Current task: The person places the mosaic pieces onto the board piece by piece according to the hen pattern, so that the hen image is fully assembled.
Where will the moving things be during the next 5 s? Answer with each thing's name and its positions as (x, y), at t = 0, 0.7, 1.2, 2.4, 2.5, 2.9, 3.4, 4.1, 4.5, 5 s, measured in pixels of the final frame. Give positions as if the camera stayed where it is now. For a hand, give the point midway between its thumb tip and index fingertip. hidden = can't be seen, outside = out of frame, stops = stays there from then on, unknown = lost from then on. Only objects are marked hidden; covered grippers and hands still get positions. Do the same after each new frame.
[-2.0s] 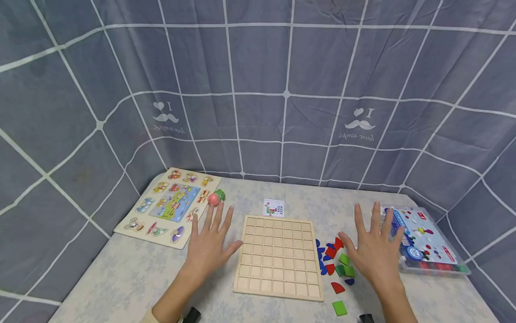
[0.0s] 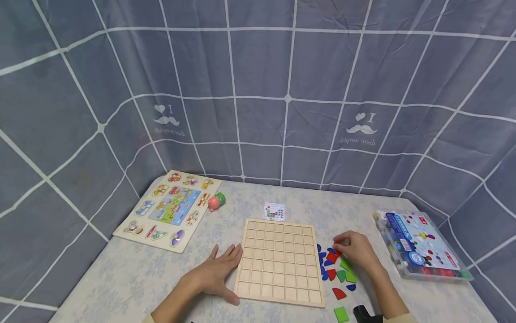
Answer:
red quarter-circle tile: (338, 250) (340, 247) (340, 246) (310, 235) (303, 234) (281, 231) (265, 235) stops
right hand: (332, 246) (336, 249) (336, 249) (307, 238) (300, 237) (277, 234) (261, 236) (258, 238) (259, 238) (269, 236)

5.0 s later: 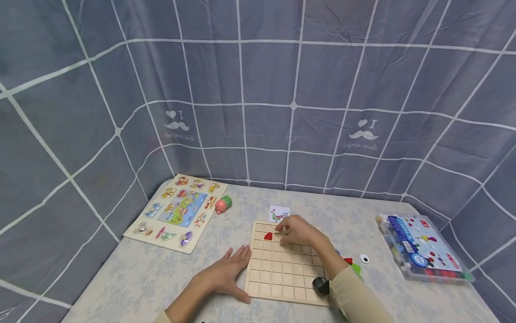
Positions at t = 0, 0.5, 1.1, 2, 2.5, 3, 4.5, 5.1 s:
round white eye tile: (364, 258) (364, 258) (365, 258) (365, 257) (363, 259) (363, 260) (323, 245) (298, 246)
right hand: (275, 237) (299, 241) (331, 244) (361, 259) (358, 261) (358, 263) (318, 247) (293, 247)

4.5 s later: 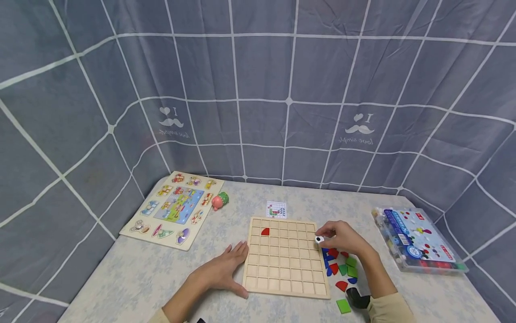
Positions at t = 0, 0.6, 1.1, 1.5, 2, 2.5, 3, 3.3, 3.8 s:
round white eye tile: (319, 240) (295, 241) (275, 239) (267, 239) stops
right hand: (315, 242) (290, 243) (271, 243) (262, 243) (261, 243) (261, 244) (264, 244) (271, 242) (304, 238)

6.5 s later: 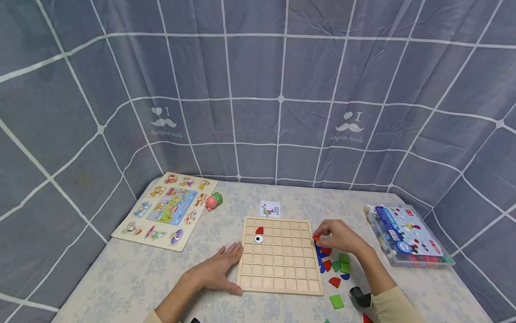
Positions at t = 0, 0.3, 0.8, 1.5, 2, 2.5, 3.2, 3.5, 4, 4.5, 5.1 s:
red triangle tile: (316, 239) (295, 236) (262, 234) (248, 239) stops
right hand: (312, 241) (291, 239) (260, 237) (246, 245) (246, 243) (248, 243) (249, 242) (262, 241) (300, 243) (330, 255) (338, 256)

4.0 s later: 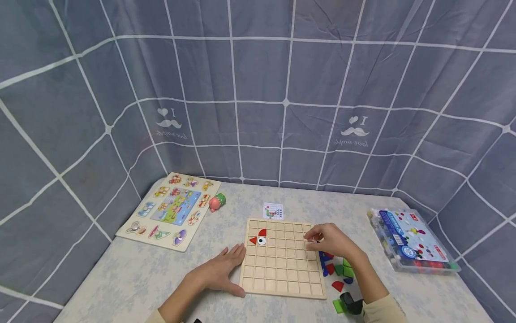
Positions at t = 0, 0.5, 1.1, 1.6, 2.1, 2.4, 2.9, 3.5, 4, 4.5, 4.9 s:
light green square tile: hidden hidden (350, 260) (349, 257) (350, 256) (350, 255) (337, 250) (293, 248) (265, 244) (262, 247) (261, 248)
right hand: (303, 246) (333, 259) (341, 260) (343, 258) (345, 260) (345, 258) (331, 254) (288, 251) (261, 247) (257, 251) (257, 251)

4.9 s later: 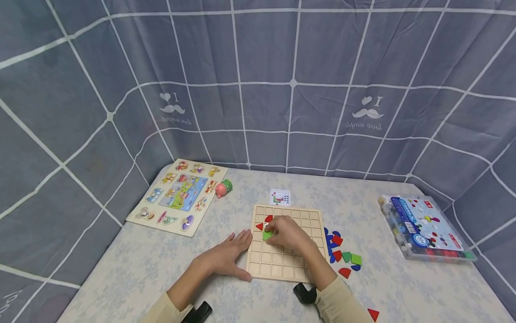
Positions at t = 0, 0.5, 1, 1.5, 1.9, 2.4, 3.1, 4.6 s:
right hand: (263, 238) (263, 239) (272, 232) (323, 232) (343, 240) (348, 247) (355, 256) (353, 253)

